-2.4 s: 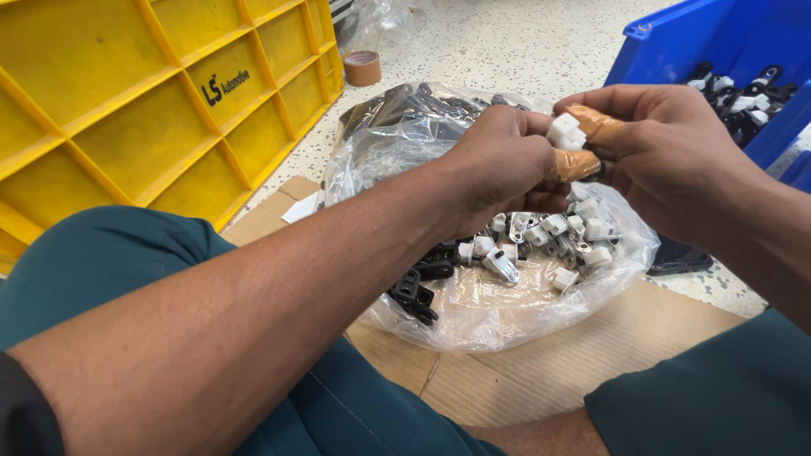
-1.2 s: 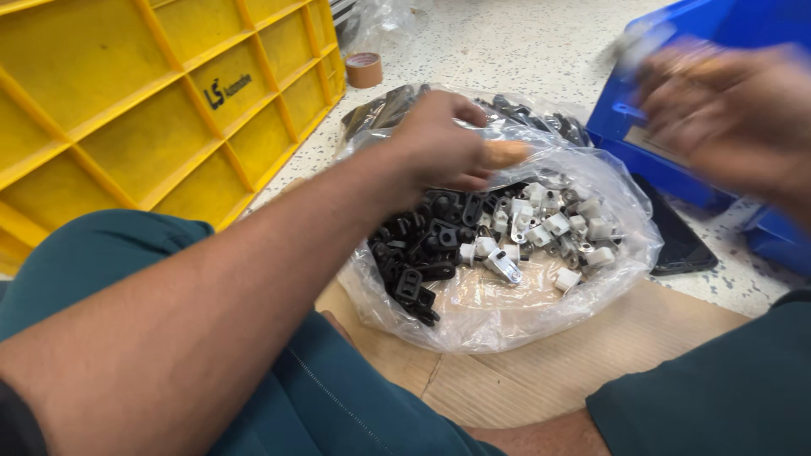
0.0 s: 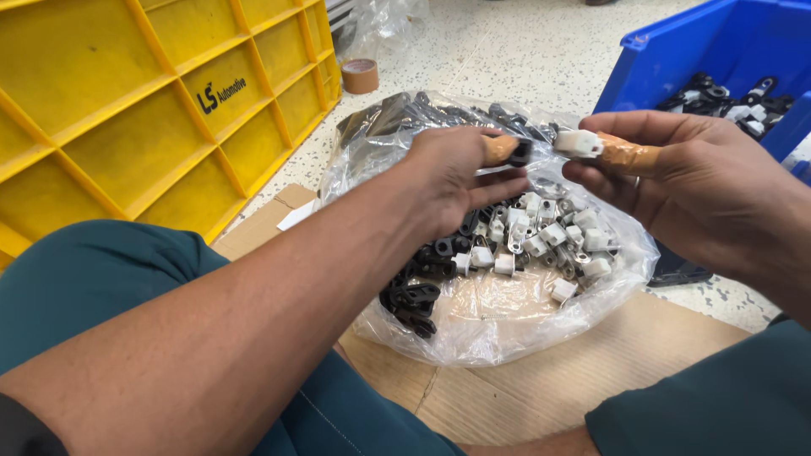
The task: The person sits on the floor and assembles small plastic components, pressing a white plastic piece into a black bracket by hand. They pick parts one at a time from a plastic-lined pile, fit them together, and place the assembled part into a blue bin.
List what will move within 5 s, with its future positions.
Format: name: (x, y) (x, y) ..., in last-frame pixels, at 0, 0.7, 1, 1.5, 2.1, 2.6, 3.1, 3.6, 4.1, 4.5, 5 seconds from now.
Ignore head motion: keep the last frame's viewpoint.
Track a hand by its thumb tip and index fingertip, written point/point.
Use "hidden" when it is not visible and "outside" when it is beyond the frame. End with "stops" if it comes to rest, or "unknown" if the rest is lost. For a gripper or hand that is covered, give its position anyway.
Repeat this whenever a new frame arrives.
white plastic piece with metal tab: (578, 143) (562, 156) (579, 141) (588, 132) (557, 122) (571, 148) (594, 132) (611, 160) (582, 144) (524, 141) (556, 136)
black plastic bracket: (518, 151) (517, 146) (551, 130) (568, 141) (549, 149) (566, 172) (584, 155) (593, 173) (564, 163) (557, 157) (576, 178)
left hand: (510, 143)/(514, 145) (535, 159)/(533, 152) (536, 148)/(546, 136) (549, 140)/(551, 147) (535, 150)/(543, 124) (559, 136)/(569, 156) (566, 114)/(573, 129) (584, 135)/(593, 149) (558, 118)/(565, 148) (546, 159)/(548, 156) (564, 146)/(580, 153)
right hand: (610, 145)/(586, 138) (567, 176)/(559, 142) (590, 153)/(572, 136) (604, 143)/(585, 133) (589, 152)/(571, 145) (610, 115)/(579, 132) (617, 107)/(578, 111) (602, 98)/(564, 113) (598, 114)/(571, 136) (586, 136)/(563, 143) (599, 150)/(581, 150)

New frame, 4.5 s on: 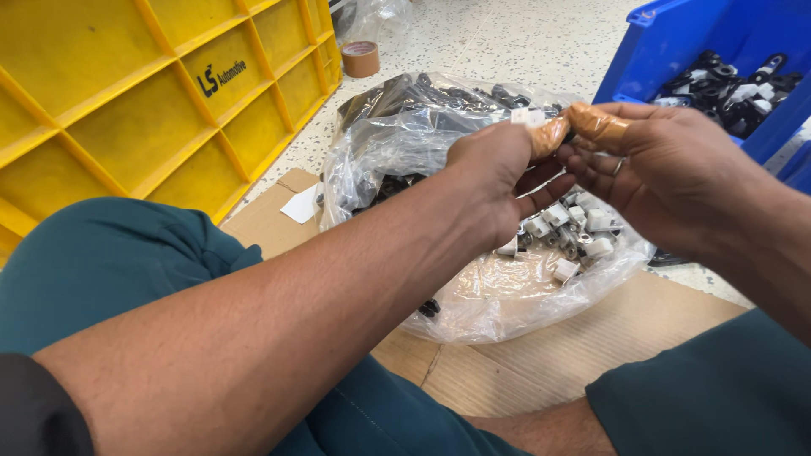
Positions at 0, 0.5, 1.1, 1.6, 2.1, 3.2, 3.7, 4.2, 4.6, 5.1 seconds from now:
white plastic piece with metal tab: (527, 120) (559, 115) (579, 118) (561, 121) hidden hidden hidden hidden hidden hidden
black plastic bracket: (560, 137) (579, 158) (604, 155) (590, 147) hidden hidden hidden hidden hidden hidden
white plastic piece with metal tab: (565, 270) (565, 270) (565, 270) (565, 270) (565, 270) (572, 122) (565, 132) (570, 134) (576, 121) (574, 106)
black plastic bracket: hidden hidden hidden hidden hidden (515, 153) (532, 115) (562, 111) (555, 133) (551, 142)
left hand: (549, 139)/(550, 136) (566, 126)/(583, 133) (588, 139)/(605, 144) (582, 154)/(585, 153) (451, 158)/(455, 151) (502, 145)/(501, 155) (520, 146)/(530, 129) (550, 136)/(547, 121) (535, 131)/(551, 148) (536, 138)/(543, 116)
right hand: (589, 114)/(566, 123) (602, 130)/(584, 131) (595, 103)/(571, 109) (613, 106)/(574, 127) (715, 73)/(682, 96) (582, 138)/(569, 116) (563, 150)/(556, 126) (589, 137)/(556, 140) (585, 137)/(570, 118) (583, 123)/(570, 100)

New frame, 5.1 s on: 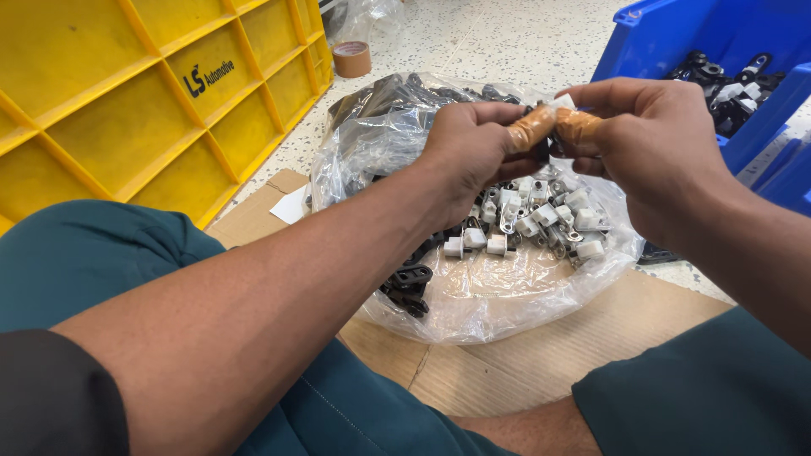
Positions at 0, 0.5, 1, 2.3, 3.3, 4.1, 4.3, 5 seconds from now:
white plastic piece with metal tab: (561, 106) (551, 135) (560, 128) (588, 139) (551, 98) (566, 104) (577, 104) hidden
black plastic bracket: (541, 142) (539, 154) (562, 148) (575, 168) (579, 139) (596, 144) (597, 138) hidden
left hand: (526, 138)/(533, 116) (527, 123)/(541, 135) (546, 115)/(563, 125) (577, 121)/(579, 140) (557, 126)/(570, 124) (581, 133)/(587, 135) (548, 132)/(546, 129) (429, 263)/(424, 245)
right hand: (572, 123)/(559, 100) (583, 122)/(552, 121) (578, 97)/(556, 109) (590, 99)/(562, 102) (594, 100)/(575, 106) (602, 108)/(577, 101) (611, 81)/(575, 77) (510, 259)/(491, 245)

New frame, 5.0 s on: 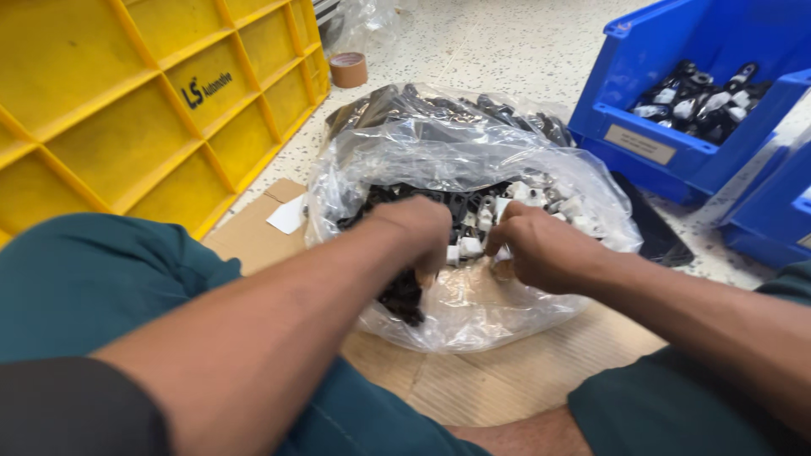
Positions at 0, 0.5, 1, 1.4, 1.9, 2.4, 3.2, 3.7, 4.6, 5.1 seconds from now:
white plastic piece with metal tab: (502, 255) (527, 160) (526, 151) (538, 134) (554, 138) (553, 104) (552, 121) (574, 95) (595, 123) (546, 118)
black plastic bracket: hidden (464, 154) (506, 166) (505, 121) (548, 111) (536, 140) (548, 145) (562, 119) (582, 149) (548, 137)
left hand: (426, 270)/(421, 253) (464, 139)/(473, 147) (491, 158)/(488, 165) (511, 148)/(514, 137) (513, 120)/(538, 101) (524, 125)/(533, 120) (540, 114)/(549, 127) (546, 86)/(560, 95) (573, 106)/(582, 123) (542, 113)/(540, 111)
right hand: (506, 266)/(487, 252) (538, 159)/(524, 155) (533, 166)/(532, 148) (551, 148)/(538, 132) (569, 116)/(546, 129) (570, 122)/(555, 98) (583, 87)/(561, 91) (588, 94)/(557, 70) (592, 79)/(560, 86) (583, 115)/(562, 121)

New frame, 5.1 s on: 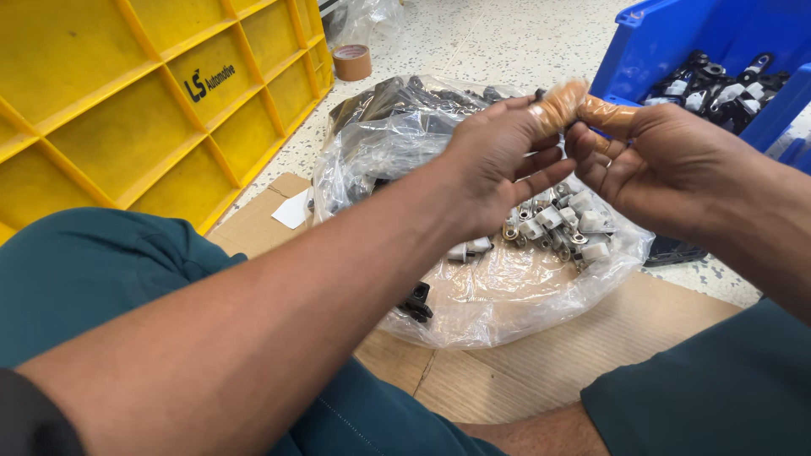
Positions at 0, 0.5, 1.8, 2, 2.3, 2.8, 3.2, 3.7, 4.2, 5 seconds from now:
white plastic piece with metal tab: (558, 109) (538, 113) (543, 121) (553, 121) (560, 113) (560, 104) (538, 102) (542, 104) (562, 108) (583, 107)
black plastic bracket: (558, 129) (558, 153) (526, 128) (577, 147) (586, 151) (585, 145) (556, 123) (563, 125) (588, 143) (577, 126)
left hand: (553, 105)/(551, 103) (553, 122)/(569, 126) (561, 143)/(543, 117) (561, 141)/(571, 133) (566, 133)/(582, 131) (567, 126)/(579, 124) (551, 122)/(540, 112) (555, 131)/(528, 106) (580, 132)/(582, 135) (578, 142)/(592, 138)
right hand: (594, 107)/(572, 113) (578, 116)/(561, 121) (579, 114)/(562, 114) (583, 114)/(565, 113) (591, 117)/(565, 111) (596, 108)/(576, 108) (594, 93)/(576, 106) (590, 100)/(576, 99) (593, 100)/(569, 103) (606, 107)/(578, 98)

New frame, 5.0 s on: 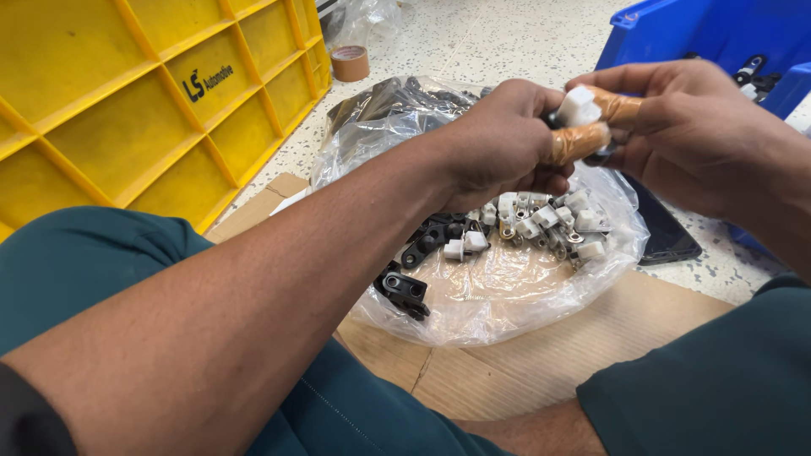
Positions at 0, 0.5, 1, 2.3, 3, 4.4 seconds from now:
white plastic piece with metal tab: (579, 108) (550, 98) hidden hidden hidden hidden
black plastic bracket: (573, 127) (540, 109) hidden hidden hidden hidden
white plastic piece with metal tab: (475, 241) (475, 241) (475, 241) (591, 116) (596, 99) (609, 124)
black plastic bracket: hidden hidden hidden (560, 144) (563, 93) (596, 147)
left hand: (574, 142)/(588, 138) (561, 128)/(550, 94) (429, 165)/(429, 158) (539, 140)/(540, 158) (543, 113)/(553, 99) (565, 119)/(573, 125)
right hand: (601, 108)/(574, 99) (605, 94)/(575, 113) (605, 126)/(587, 115) (592, 136)/(580, 115) (611, 112)/(593, 99) (620, 94)/(591, 90)

